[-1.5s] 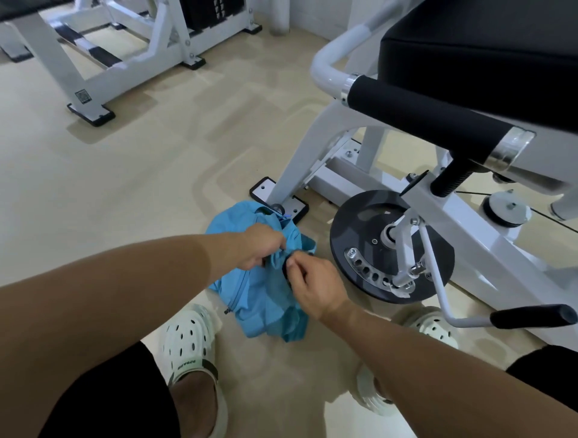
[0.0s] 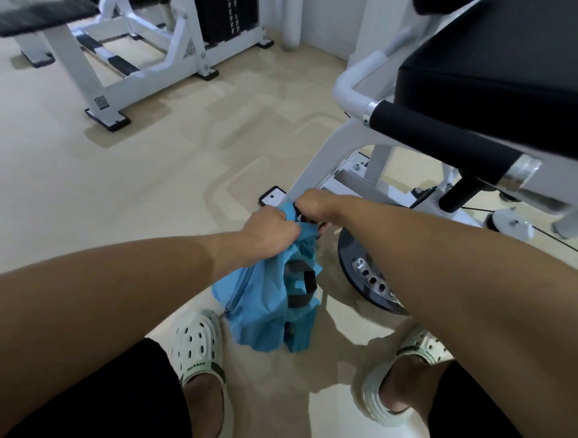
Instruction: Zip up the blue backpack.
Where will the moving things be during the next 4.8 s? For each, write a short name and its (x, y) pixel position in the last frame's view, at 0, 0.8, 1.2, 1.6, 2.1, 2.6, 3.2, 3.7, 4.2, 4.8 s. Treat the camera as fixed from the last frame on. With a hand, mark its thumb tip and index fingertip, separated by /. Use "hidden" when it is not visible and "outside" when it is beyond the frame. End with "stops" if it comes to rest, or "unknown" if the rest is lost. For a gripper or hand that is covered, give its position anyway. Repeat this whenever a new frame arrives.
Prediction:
blue backpack: (268, 284) (311, 306) (334, 305) (334, 297) (333, 299) (308, 290) (307, 293) (285, 285) (284, 277) (280, 241)
left hand: (289, 235)/(280, 232) (323, 247)/(322, 245) (353, 257)/(354, 248) (276, 238)/(282, 217) (286, 247)/(287, 241) (240, 251)/(238, 248) (290, 232)/(290, 230) (246, 198)/(238, 203) (269, 192)/(273, 200) (254, 137)/(249, 167)
right hand: (301, 209)/(299, 222) (307, 196)/(312, 195) (309, 201)/(310, 214) (296, 211)/(297, 211) (300, 224)/(309, 227) (329, 206)/(336, 211) (317, 214)/(322, 221) (319, 218)/(323, 229) (327, 231)/(330, 238) (340, 291)/(346, 293)

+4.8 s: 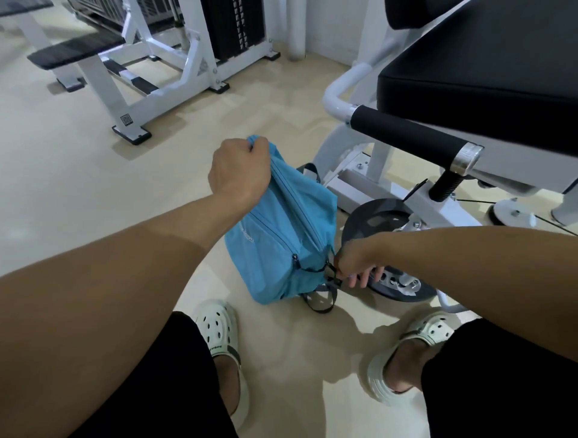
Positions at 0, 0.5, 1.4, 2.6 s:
blue backpack: (282, 230) (287, 242) (297, 247) (290, 243)
left hand: (255, 142)/(251, 166) (282, 175)/(276, 190) (295, 210)/(286, 194) (287, 185)/(283, 190)
right hand: (339, 276)/(346, 279) (299, 242)/(308, 221) (342, 216)/(343, 219) (339, 193)/(336, 195)

